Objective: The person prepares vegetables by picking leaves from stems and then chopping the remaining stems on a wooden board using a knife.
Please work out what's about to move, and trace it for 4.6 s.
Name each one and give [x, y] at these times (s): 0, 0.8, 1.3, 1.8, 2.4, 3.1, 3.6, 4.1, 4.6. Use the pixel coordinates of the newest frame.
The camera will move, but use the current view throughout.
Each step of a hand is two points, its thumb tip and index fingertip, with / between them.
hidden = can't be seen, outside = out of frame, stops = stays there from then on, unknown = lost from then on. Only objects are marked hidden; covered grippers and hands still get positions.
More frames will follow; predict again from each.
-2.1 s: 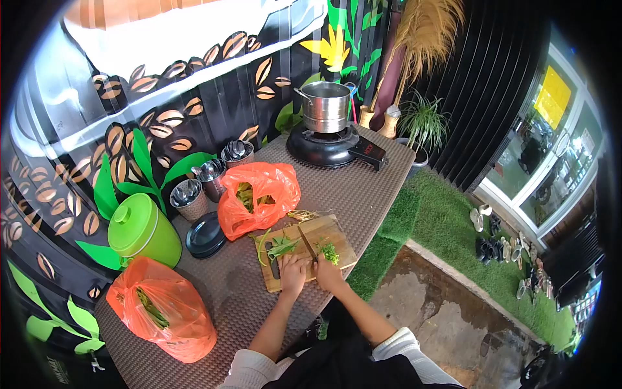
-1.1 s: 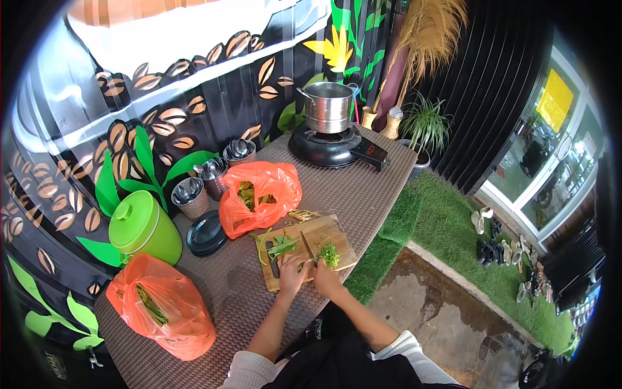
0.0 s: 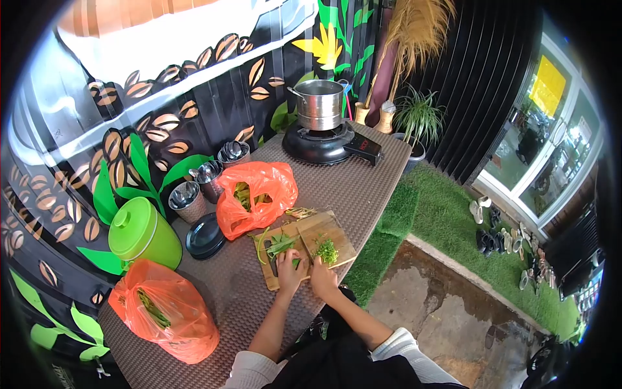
left hand: [304, 257]/[298, 253] [314, 256]/[313, 255] [314, 257]/[312, 253] stops

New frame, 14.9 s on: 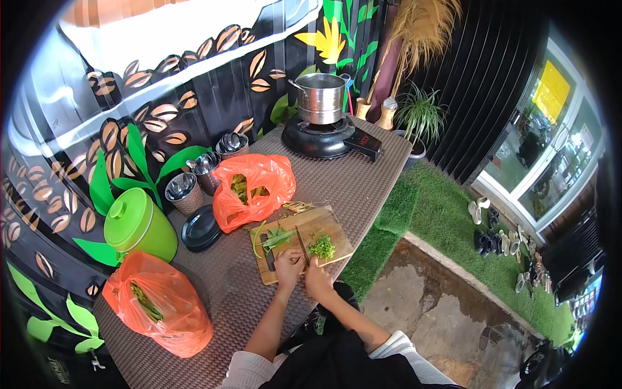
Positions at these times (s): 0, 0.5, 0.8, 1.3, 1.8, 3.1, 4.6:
green vegetable stalk: hidden hidden [274, 243] [271, 242] [260, 227] [292, 240] [297, 258]
left hand: [303, 254]/[298, 249] [304, 252]/[301, 247] [305, 246]/[302, 241] [271, 248]/[268, 244] [262, 231]/[260, 232] [295, 241]/[292, 237] [304, 254]/[304, 251]
right hand: [308, 267]/[314, 262] [316, 257]/[324, 254] [315, 257]/[323, 254] [312, 267]/[320, 261] [316, 268]/[323, 263] [318, 264]/[328, 258] [315, 264]/[322, 261]

